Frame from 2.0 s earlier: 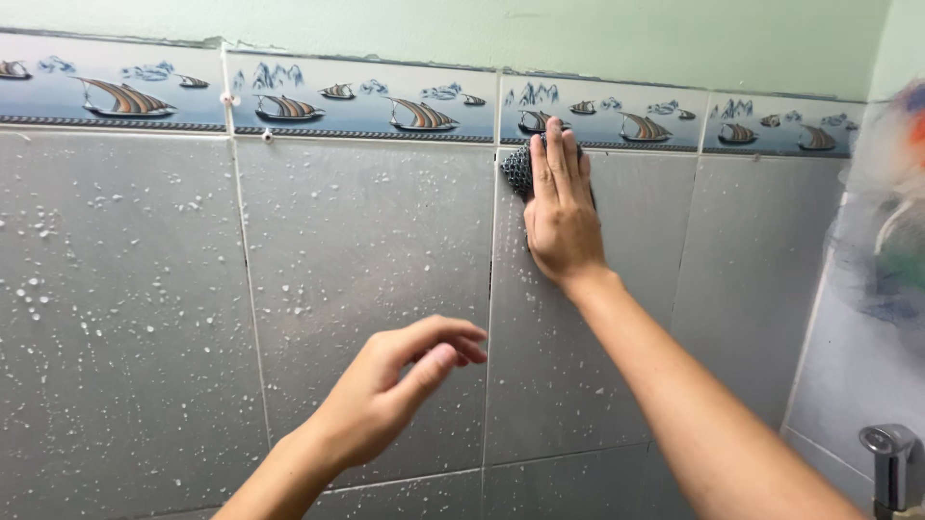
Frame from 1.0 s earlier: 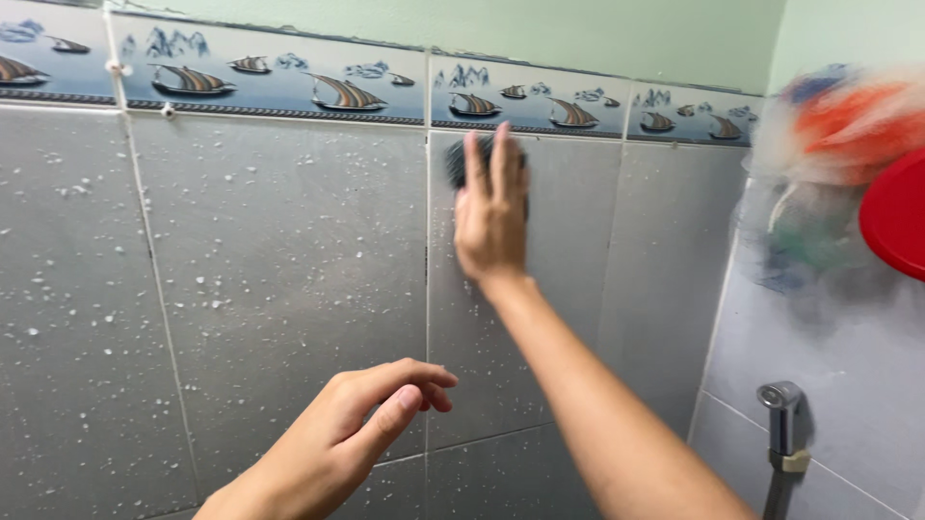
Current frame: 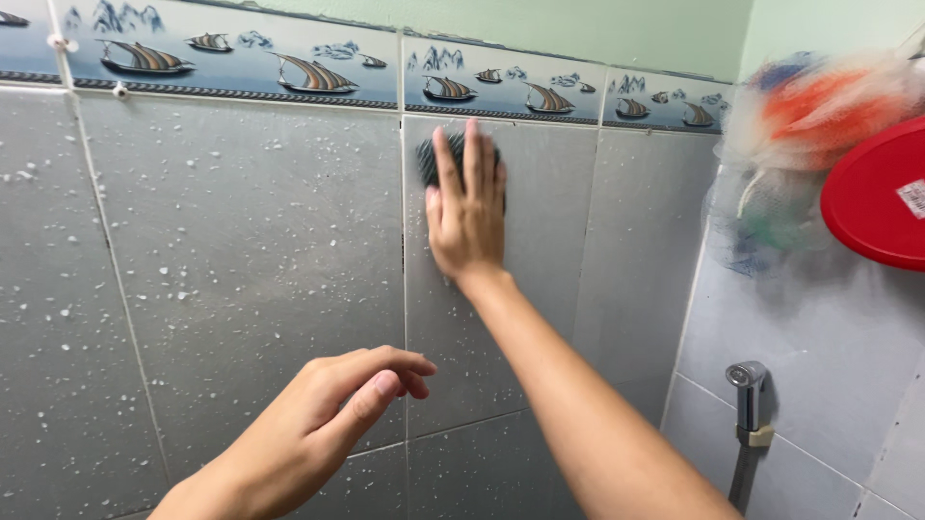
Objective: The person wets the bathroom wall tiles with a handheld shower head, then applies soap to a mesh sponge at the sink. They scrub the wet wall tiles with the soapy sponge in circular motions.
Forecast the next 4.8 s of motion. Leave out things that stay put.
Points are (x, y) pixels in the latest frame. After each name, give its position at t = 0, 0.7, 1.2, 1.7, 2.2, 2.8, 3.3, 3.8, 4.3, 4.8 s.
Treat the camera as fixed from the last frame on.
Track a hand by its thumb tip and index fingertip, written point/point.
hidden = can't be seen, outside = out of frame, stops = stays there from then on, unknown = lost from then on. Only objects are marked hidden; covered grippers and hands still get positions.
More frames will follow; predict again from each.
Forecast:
dark mesh sponge: (454, 165) (565, 174) (453, 283) (444, 253) (442, 381) (452, 325) (436, 430) (528, 410) (557, 269) (536, 408)
left hand: (398, 379)/(427, 374) (377, 386)/(411, 388) (387, 405)/(419, 402) (377, 400)/(411, 398) (361, 412)/(398, 414) (370, 415)/(405, 398) (378, 417)/(413, 407) (401, 435)/(431, 430) (399, 447)/(419, 472) (423, 497)/(431, 485)
right hand: (439, 188)/(446, 133) (545, 179)/(576, 137) (458, 296)/(444, 265) (457, 272)/(435, 229) (437, 401)/(416, 366) (460, 334)/(433, 313) (444, 458)/(414, 438) (522, 423)/(542, 386) (545, 280)/(567, 240) (519, 417)/(544, 382)

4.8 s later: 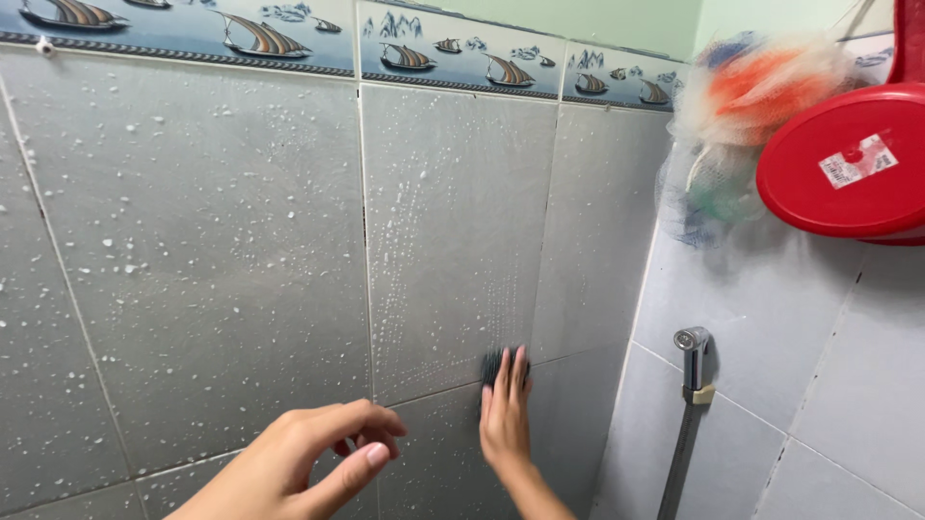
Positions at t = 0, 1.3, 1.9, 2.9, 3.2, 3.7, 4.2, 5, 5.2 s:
dark mesh sponge: (503, 374) (433, 274) (485, 207) (494, 169) (432, 275) (492, 149) (437, 264) (443, 250) (493, 239)
left hand: (388, 451)/(397, 442) (393, 382)/(407, 347) (363, 254)/(365, 227) (363, 253)/(363, 207) (355, 250)/(358, 207) (340, 250)/(340, 198) (342, 267)/(345, 214) (346, 345)/(363, 299) (342, 356)/(358, 314)
right hand: (487, 383)/(511, 349) (439, 289)/(414, 250) (488, 224)/(479, 183) (492, 182)/(496, 138) (436, 295)/(414, 256) (490, 166)/(488, 121) (444, 280)/(420, 241) (454, 269)/(432, 228) (501, 257)/(492, 218)

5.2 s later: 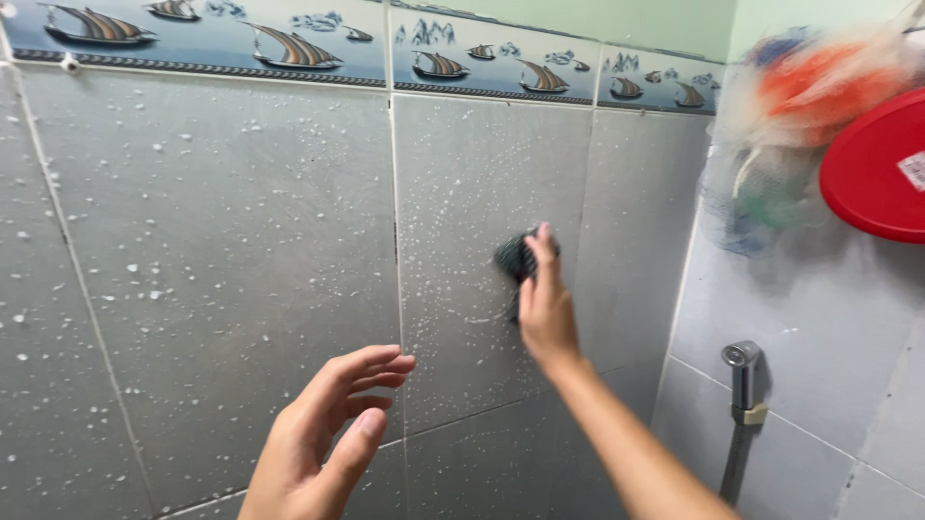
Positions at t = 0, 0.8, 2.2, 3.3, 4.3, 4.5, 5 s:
dark mesh sponge: (525, 260) (506, 295) (553, 153) (535, 214) (516, 290) (539, 200) (481, 228)
left hand: (377, 406)/(390, 354) (352, 355)/(362, 317) (355, 383)/(375, 346) (398, 398)/(413, 376) (390, 413)/(406, 390) (383, 412)/(399, 390) (384, 412)/(398, 390)
right hand: (533, 279)/(524, 238) (511, 311)/(497, 269) (557, 173)/(558, 121) (535, 232)/(538, 179) (521, 310)/(511, 266) (546, 220)/(552, 166) (484, 250)/(467, 212)

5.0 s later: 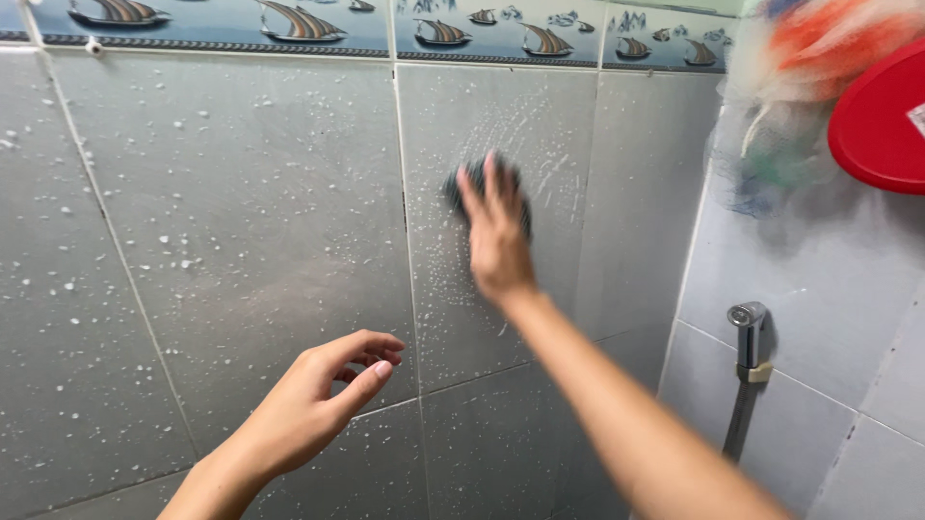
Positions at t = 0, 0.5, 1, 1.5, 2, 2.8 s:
dark mesh sponge: (481, 191) (470, 349) (541, 269) (538, 234) (538, 302) (549, 161)
left hand: (388, 366)/(402, 346) (396, 377)/(410, 358) (385, 384)/(401, 365) (391, 385)/(405, 366) (397, 385)/(405, 368) (387, 375)/(396, 369)
right hand: (485, 213)/(467, 174) (477, 369)/(458, 334) (535, 286)/(547, 244) (541, 250)/(540, 202) (535, 319)/(540, 275) (527, 182)/(552, 133)

